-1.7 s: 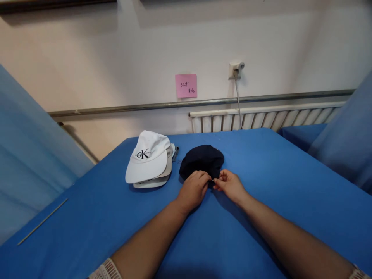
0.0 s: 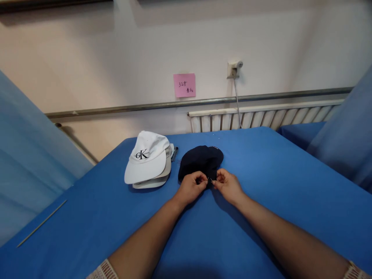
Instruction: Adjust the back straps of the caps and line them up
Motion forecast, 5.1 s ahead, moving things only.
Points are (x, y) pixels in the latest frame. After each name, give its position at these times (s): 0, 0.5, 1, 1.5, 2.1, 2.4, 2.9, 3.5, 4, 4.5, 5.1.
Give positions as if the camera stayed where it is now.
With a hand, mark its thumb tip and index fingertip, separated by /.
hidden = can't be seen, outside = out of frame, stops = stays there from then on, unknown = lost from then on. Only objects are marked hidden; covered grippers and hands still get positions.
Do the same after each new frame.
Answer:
left hand: (207, 182)/(208, 183) (207, 182)/(209, 181) (206, 182)/(209, 182) (207, 181)/(209, 181) (208, 183)/(212, 178) (206, 178)/(208, 175) (209, 181)/(208, 178) (210, 178)/(207, 180) (210, 177)/(207, 178) stops
right hand: (211, 183)/(214, 179) (213, 182)/(214, 178) (212, 182)/(212, 178) (212, 182)/(213, 177) (213, 176)/(218, 174) (213, 181)/(211, 172) (213, 177)/(211, 176) (210, 181)/(212, 183) (215, 177)/(216, 180) (215, 177)/(214, 176) (216, 178)/(214, 174)

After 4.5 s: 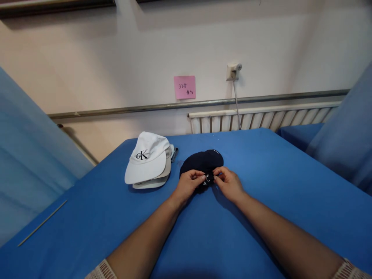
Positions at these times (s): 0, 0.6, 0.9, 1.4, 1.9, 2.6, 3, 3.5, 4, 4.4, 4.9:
navy baseball cap: (202, 163) (202, 163) (202, 164) (201, 164) (201, 164) (200, 165) (201, 165) (202, 165) (203, 169) (203, 170) (208, 175)
left hand: (208, 177)/(205, 177) (207, 179)/(206, 176) (207, 179)/(206, 177) (199, 174)/(198, 170) (208, 180)/(207, 180) (204, 181)/(205, 177) (203, 183)/(206, 179) (202, 187)/(207, 184) (208, 200)/(214, 190) (209, 205)/(213, 202) (202, 180)/(205, 173)
right hand: (215, 177)/(214, 176) (216, 178)/(213, 175) (215, 178)/(211, 175) (219, 178)/(213, 177) (219, 179)/(215, 178) (211, 182)/(211, 177) (216, 179)/(212, 178) (219, 183)/(217, 182) (226, 187)/(220, 184) (221, 186)/(213, 187) (215, 187)/(212, 187)

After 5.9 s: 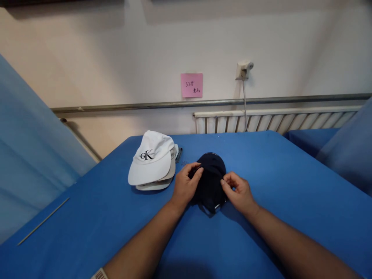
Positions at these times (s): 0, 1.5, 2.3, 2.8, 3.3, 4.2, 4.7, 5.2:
left hand: (201, 170)/(201, 166) (198, 179)/(196, 175) (201, 182)/(198, 181) (206, 187)/(200, 175) (200, 183)/(200, 189) (201, 185)/(202, 175) (194, 174)/(195, 178) (195, 177)/(198, 174)
right hand: (221, 183)/(224, 187) (221, 182)/(222, 186) (220, 183)/(220, 188) (216, 187)/(218, 191) (215, 190)/(216, 194) (226, 178)/(228, 181) (223, 179)/(223, 183) (233, 174)/(233, 179)

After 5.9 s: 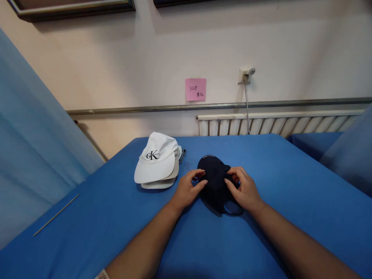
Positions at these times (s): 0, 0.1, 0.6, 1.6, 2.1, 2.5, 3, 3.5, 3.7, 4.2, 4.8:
navy baseball cap: (216, 182) (216, 182) (218, 183) (211, 188) (207, 194) (206, 194) (210, 196) (212, 198) (212, 197) (204, 199) (217, 177)
left hand: (206, 182)/(205, 172) (208, 183)/(206, 172) (213, 175)/(208, 172) (198, 168)/(194, 168) unknown
right hand: (228, 180)/(228, 176) (228, 180)/(227, 178) (229, 180)/(228, 181) (228, 181)/(225, 175) (227, 189)/(225, 190) (225, 189)/(225, 191) (228, 187)/(225, 187) (233, 174)/(231, 169) (233, 173)/(233, 169) (228, 171)/(229, 175) (245, 166)/(249, 171)

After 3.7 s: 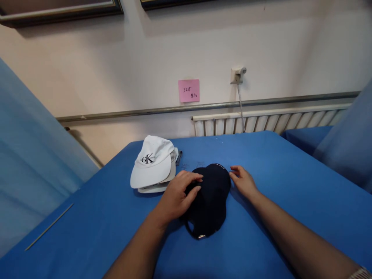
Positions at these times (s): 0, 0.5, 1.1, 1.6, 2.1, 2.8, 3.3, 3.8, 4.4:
navy baseball cap: (209, 198) (202, 201) (214, 177) (206, 182) (206, 183) (205, 183) (202, 182) (201, 180) (243, 140)
left hand: (198, 188)/(205, 180) (190, 187)/(196, 179) (185, 176)/(187, 168) (187, 174)/(185, 168) (184, 178)/(184, 175) (183, 177)/(182, 173) (178, 170)/(175, 167) (178, 169)/(174, 167) (205, 188)/(206, 185)
right hand: (229, 173)/(230, 168) (224, 171)/(226, 174) (241, 165)/(245, 169) (233, 173)/(237, 176) (233, 173)/(234, 175) (233, 174)/(234, 175) (232, 173)/(235, 176) (231, 172)/(235, 176) (258, 156)/(262, 161)

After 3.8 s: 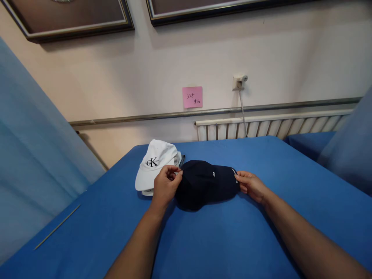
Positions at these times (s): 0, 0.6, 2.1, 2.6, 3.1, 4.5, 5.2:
navy baseball cap: (204, 184) (246, 144) (266, 142) stops
white CK baseball cap: (156, 162) (156, 162) (156, 162) (156, 162) (156, 162) (173, 162) (202, 183)
left hand: (182, 172)/(178, 170) (208, 192)/(209, 189) (206, 193)/(209, 193) (207, 205)/(212, 205) (206, 195)/(210, 196) (164, 173)/(151, 159) (173, 174)/(174, 173)
right hand: (234, 176)/(237, 180) (260, 160)/(265, 166) (269, 175)/(273, 173) (238, 192)/(236, 191) (224, 180)/(220, 179) (221, 186)/(217, 185) (238, 167)/(234, 166)

